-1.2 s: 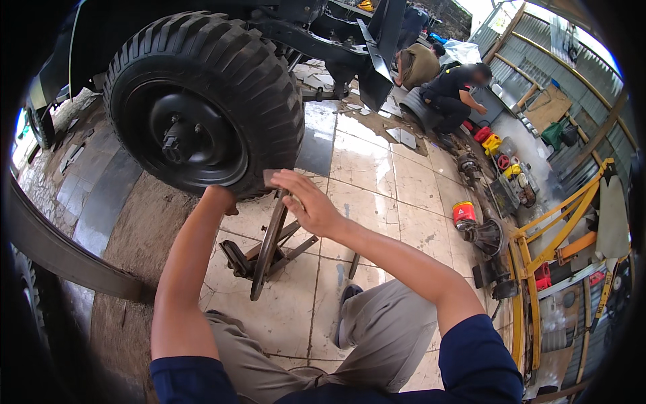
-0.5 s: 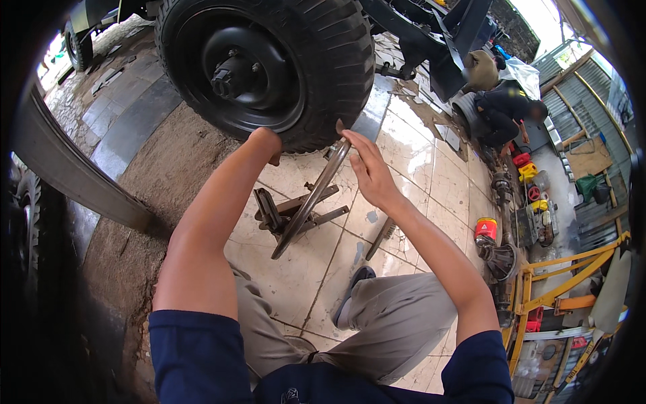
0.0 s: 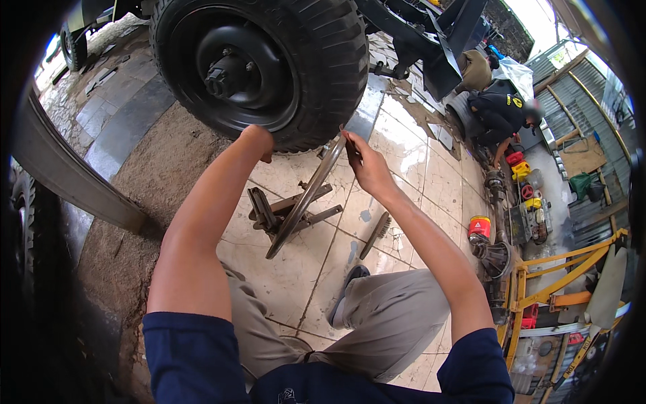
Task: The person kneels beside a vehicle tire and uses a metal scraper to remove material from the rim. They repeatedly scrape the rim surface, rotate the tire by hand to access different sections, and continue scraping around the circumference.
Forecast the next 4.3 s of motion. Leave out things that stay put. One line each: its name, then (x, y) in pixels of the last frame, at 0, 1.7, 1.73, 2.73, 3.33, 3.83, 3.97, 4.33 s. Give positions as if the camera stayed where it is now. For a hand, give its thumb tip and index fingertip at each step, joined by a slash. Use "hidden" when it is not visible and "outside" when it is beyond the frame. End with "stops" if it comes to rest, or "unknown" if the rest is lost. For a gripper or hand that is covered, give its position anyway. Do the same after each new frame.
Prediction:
small brown sandpaper sheet: (346, 137) (346, 139) (341, 142) (335, 148) (321, 159) (331, 150) (335, 142) (335, 137)
left hand: (261, 162)/(256, 156) (271, 163)/(267, 154) (273, 163)/(269, 154) (281, 159)/(270, 153) (272, 159)/(262, 152) (274, 159)/(262, 152) (278, 160)/(267, 154) (267, 160)/(262, 151)
right hand: (352, 160)/(346, 133) (368, 170)/(344, 144) (365, 175)/(340, 152) (354, 179)/(330, 154) (337, 197)/(323, 154) (334, 185)/(333, 145) stops

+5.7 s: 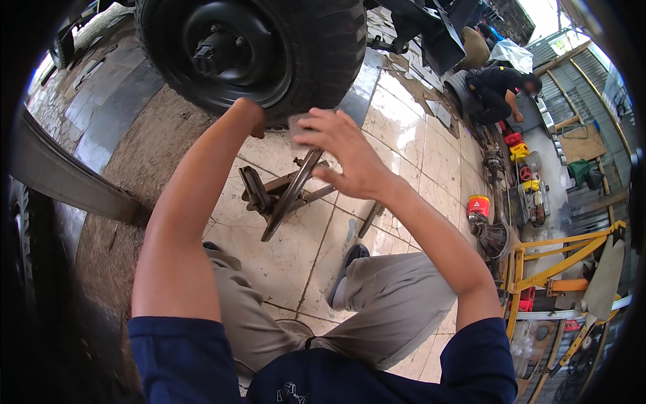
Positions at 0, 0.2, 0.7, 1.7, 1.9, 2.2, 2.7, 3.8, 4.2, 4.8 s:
small brown sandpaper sheet: (302, 128) (318, 120) (312, 139) (316, 127) (341, 105) (340, 119) (340, 123) (342, 117) (338, 115) (329, 122)
right hand: (311, 175)/(303, 139) (317, 159)/(313, 128) (317, 188)/(307, 141) (326, 181)/(317, 130) (342, 144)/(340, 112) (349, 145)/(336, 121) (340, 153)/(330, 123) (339, 160)/(343, 120) (340, 164)/(335, 119) (340, 173)/(326, 127)

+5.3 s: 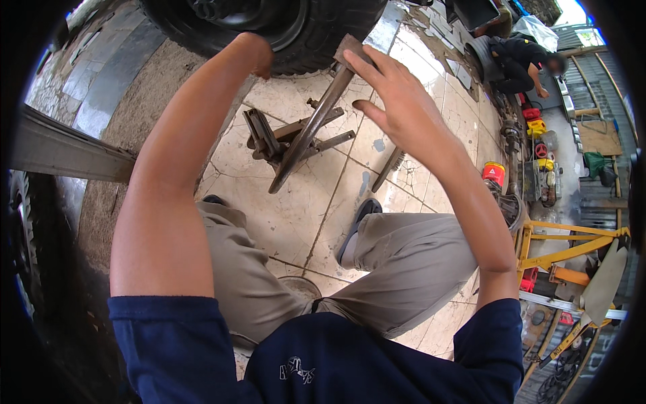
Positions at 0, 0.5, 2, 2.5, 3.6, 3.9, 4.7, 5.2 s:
small brown sandpaper sheet: (350, 54) (349, 49) (317, 59) (323, 60) (331, 76) (331, 76) (325, 89) (326, 87)
left hand: (269, 78)/(252, 72) (269, 78)/(253, 70) (252, 77)/(248, 71) (238, 62)/(236, 54) (224, 22)/(221, 15) (225, 29)/(224, 19) (225, 33)/(221, 24) (230, 43)/(228, 27)
right hand: (362, 102)/(347, 55) (370, 85)/(344, 51) (351, 88)/(323, 67) (340, 74)/(318, 48) (354, 115)/(316, 86) (360, 115)/(317, 86) (367, 117)/(315, 93) (367, 115)/(318, 91)

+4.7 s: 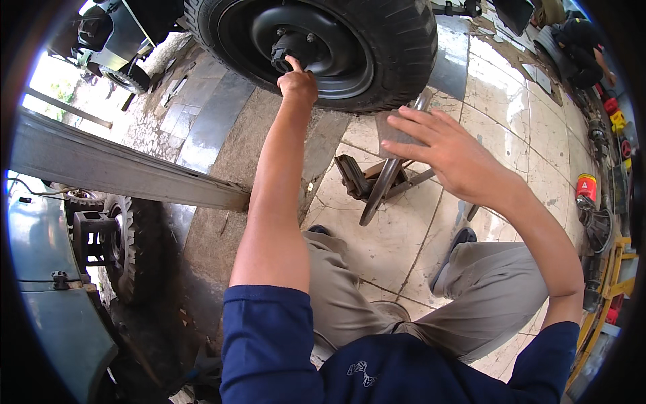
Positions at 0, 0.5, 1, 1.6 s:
small brown sandpaper sheet: (397, 134) (397, 132) (404, 115) (403, 116)
right hand: (439, 155)/(388, 140) (439, 152)/(390, 138) (441, 137)/(399, 118) (437, 140)/(397, 118)

